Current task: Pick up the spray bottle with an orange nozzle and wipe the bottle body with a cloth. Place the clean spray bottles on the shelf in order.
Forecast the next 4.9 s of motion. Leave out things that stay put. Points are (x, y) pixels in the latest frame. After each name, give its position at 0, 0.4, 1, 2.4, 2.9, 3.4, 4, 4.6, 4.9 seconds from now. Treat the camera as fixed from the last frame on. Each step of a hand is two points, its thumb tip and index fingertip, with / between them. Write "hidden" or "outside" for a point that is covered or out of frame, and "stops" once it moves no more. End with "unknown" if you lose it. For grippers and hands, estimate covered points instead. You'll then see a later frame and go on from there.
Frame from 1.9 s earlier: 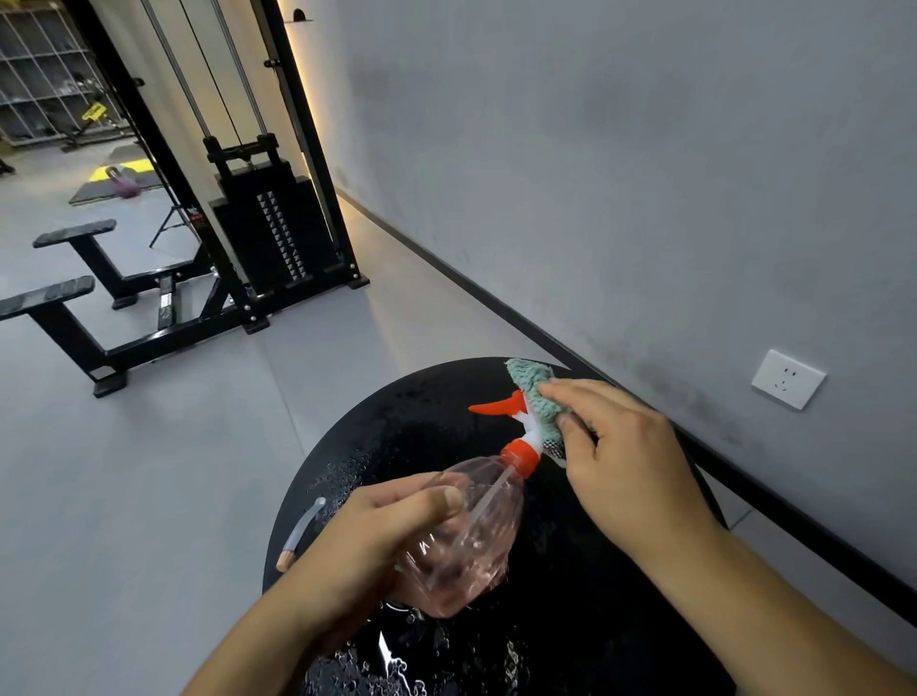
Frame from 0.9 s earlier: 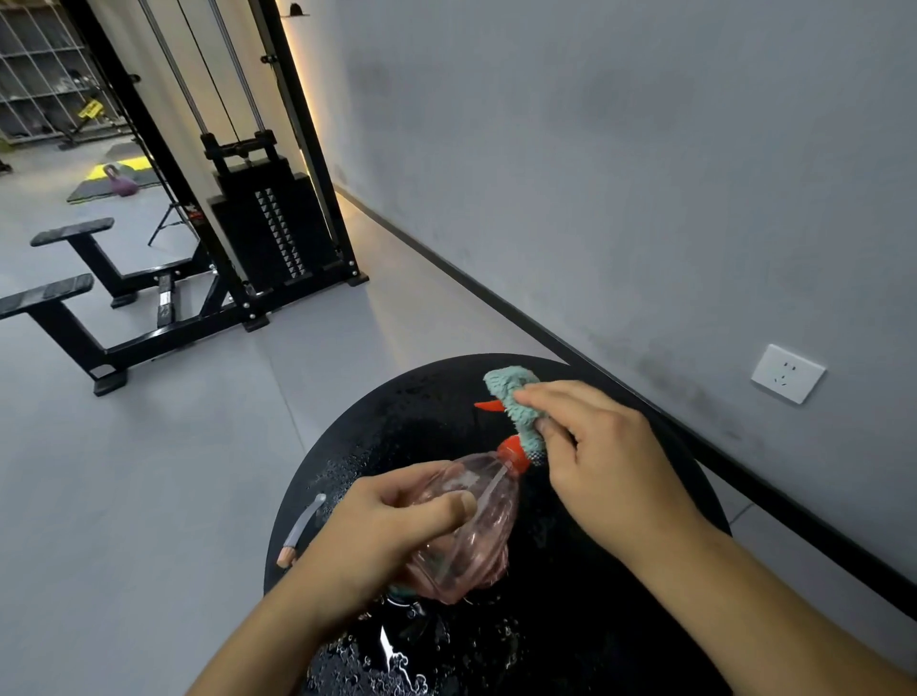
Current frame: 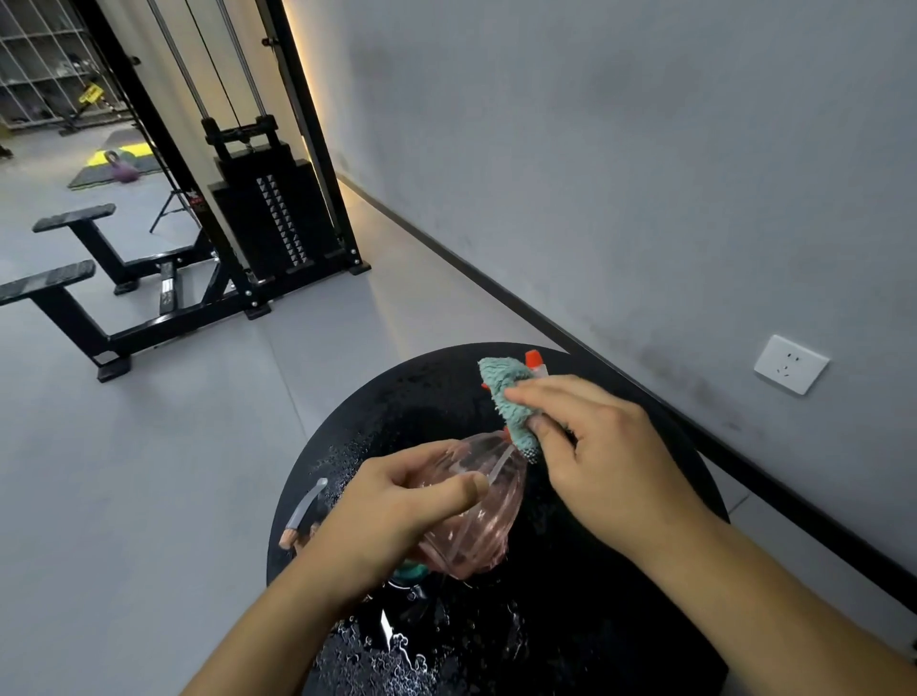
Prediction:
clear spray bottle with orange nozzle: (476, 495) (478, 481) (495, 427) (561, 511) (570, 492) (574, 470) (614, 489) (670, 485) (792, 527)
light green cloth: (510, 399) (522, 391) (618, 409) (664, 536) (673, 543) (678, 551) stops
left hand: (486, 483)/(490, 447) (494, 497)/(475, 444) (521, 480)/(478, 421) (599, 546)/(561, 489) (619, 521)/(572, 452) (608, 517)/(575, 449) (644, 534)/(608, 464) (638, 515)/(597, 429) (690, 523)/(646, 414)
right hand: (543, 419)/(508, 388) (558, 403)/(525, 369) (647, 414)/(620, 385) (686, 529)/(670, 513) (677, 497)/(681, 475) (657, 423)/(663, 403) (630, 437)/(632, 418) (684, 437)/(692, 422) (838, 480)/(845, 459)

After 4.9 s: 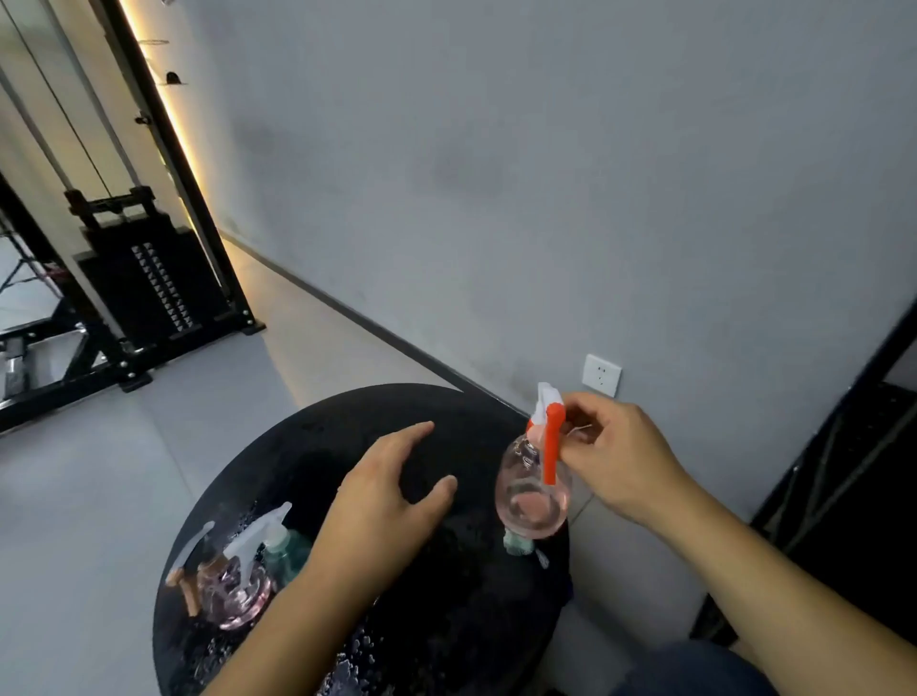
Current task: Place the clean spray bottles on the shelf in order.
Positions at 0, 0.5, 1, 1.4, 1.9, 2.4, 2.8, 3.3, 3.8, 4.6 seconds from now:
clear spray bottle with orange nozzle: (534, 474) (821, 549) outside outside outside outside outside stops
left hand: (456, 475)/(433, 413) (703, 508)/(660, 395) outside outside outside outside outside outside (583, 600)/(544, 481) (273, 583)/(260, 508)
right hand: (531, 433)/(538, 422) (868, 497)/(867, 459) outside outside outside outside outside outside (764, 613)/(777, 502) (379, 543)/(383, 483)

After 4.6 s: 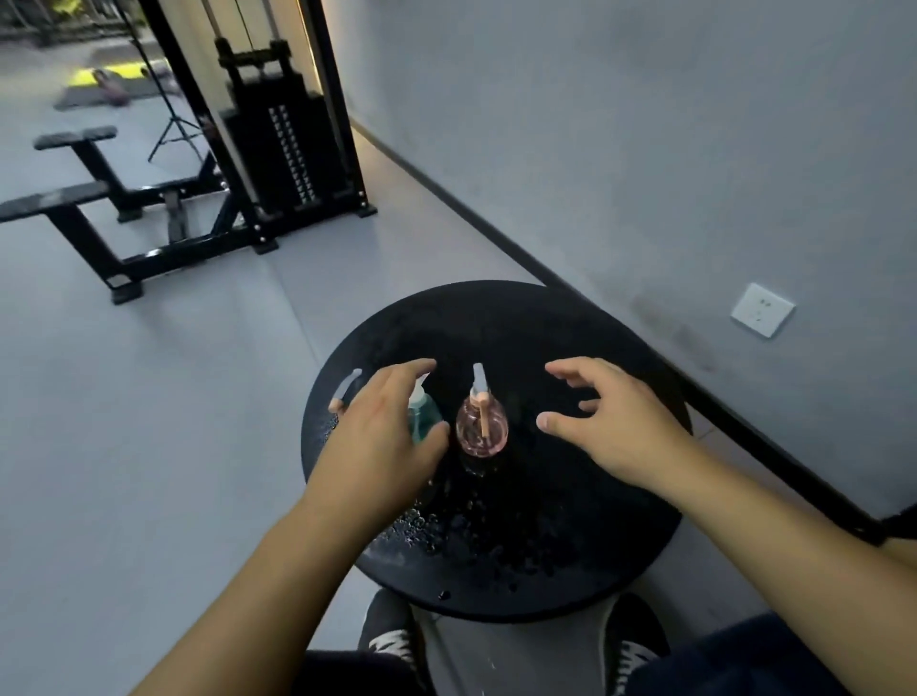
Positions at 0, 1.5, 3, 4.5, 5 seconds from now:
pink spray bottle with grey and peach nozzle: (481, 420) (490, 406) hidden outside hidden
left hand: (443, 426)/(434, 357) (442, 397)/(428, 341) outside outside outside
right hand: (540, 417)/(547, 362) (508, 391)/(496, 376) outside outside unknown

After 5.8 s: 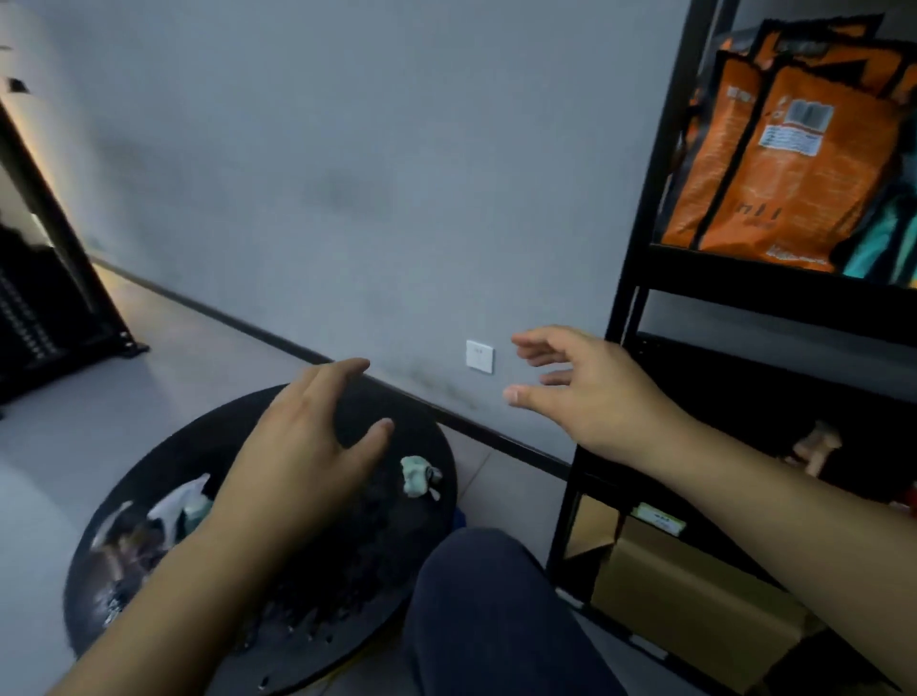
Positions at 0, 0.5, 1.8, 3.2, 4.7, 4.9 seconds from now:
teal spray bottle with white nozzle: (195, 514) (195, 514) (218, 527) (227, 455) (727, 434) (739, 439)
left hand: (391, 417)/(367, 353) (181, 481)/(162, 430) (180, 507)/(198, 490) (214, 427)/(211, 412) (727, 402)/(735, 386) (741, 413)/(745, 402)
right hand: (505, 392)/(513, 337) (314, 430)/(318, 382) (254, 461)/(258, 429) (319, 433)/(326, 389) (832, 454)/(848, 404) (847, 456)/(864, 407)

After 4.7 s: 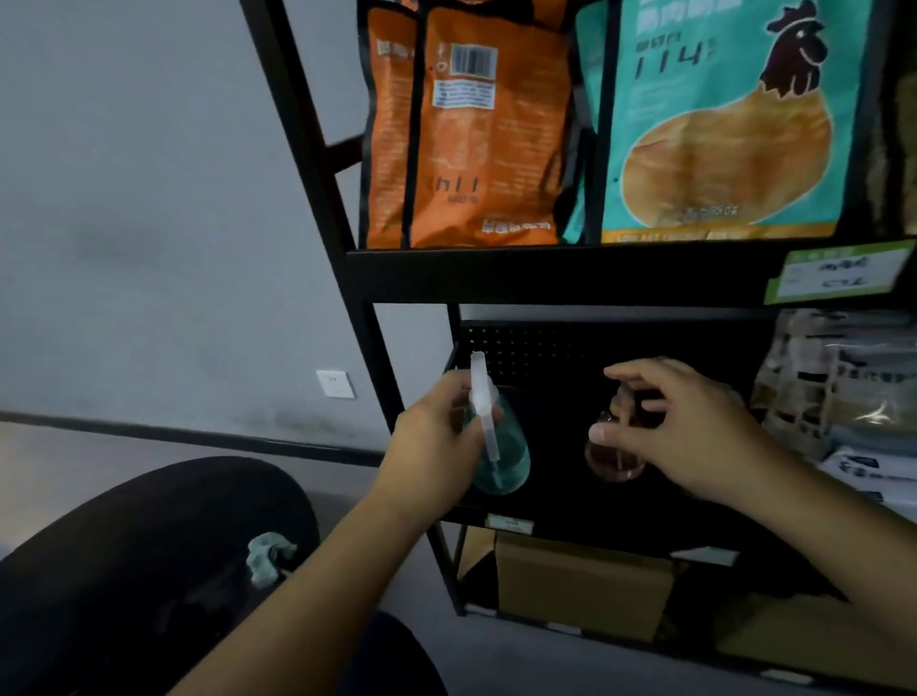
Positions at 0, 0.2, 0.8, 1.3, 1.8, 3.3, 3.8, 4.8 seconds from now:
teal spray bottle with white nozzle: (497, 442) (528, 433) (550, 427) (547, 426) stops
left hand: (489, 407)/(493, 385) (524, 402)/(526, 388) (542, 408)/(554, 385) (537, 409)/(538, 372) (451, 426)/(427, 357) outside outside outside
right hand: (594, 434)/(604, 368) (614, 425)/(625, 363) (610, 415)/(621, 361) (607, 416)/(618, 360) (527, 423)/(540, 354) outside outside outside

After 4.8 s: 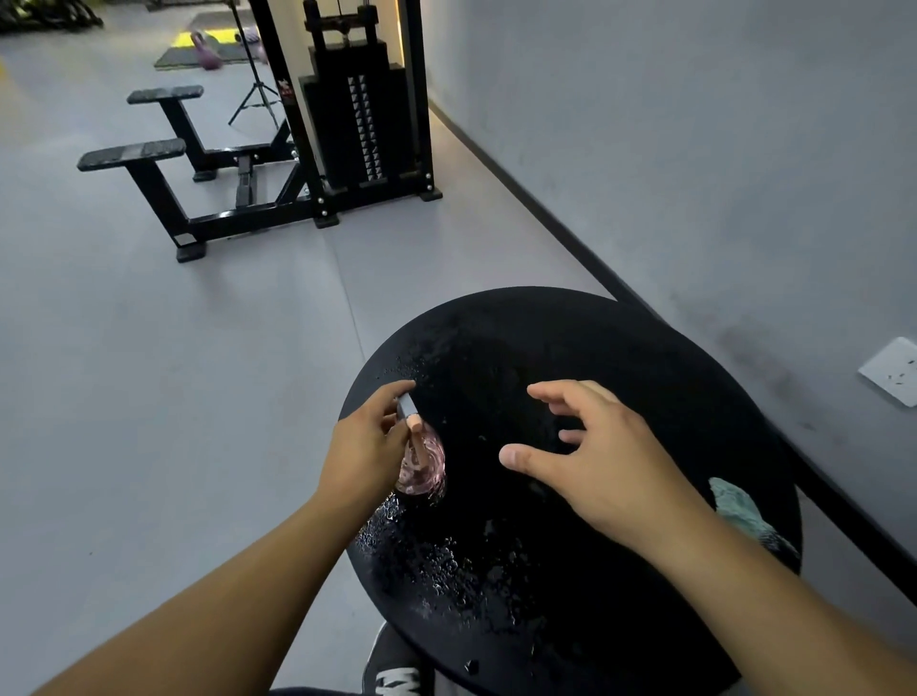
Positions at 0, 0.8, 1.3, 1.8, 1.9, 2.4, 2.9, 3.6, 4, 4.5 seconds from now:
pink spray bottle with grey and peach nozzle: (418, 455) (520, 457) outside hidden hidden hidden outside outside outside outside
left hand: (409, 418)/(415, 383) (513, 393)/(535, 325) outside unknown
right hand: (508, 453)/(528, 384) (744, 531)/(782, 399) unknown

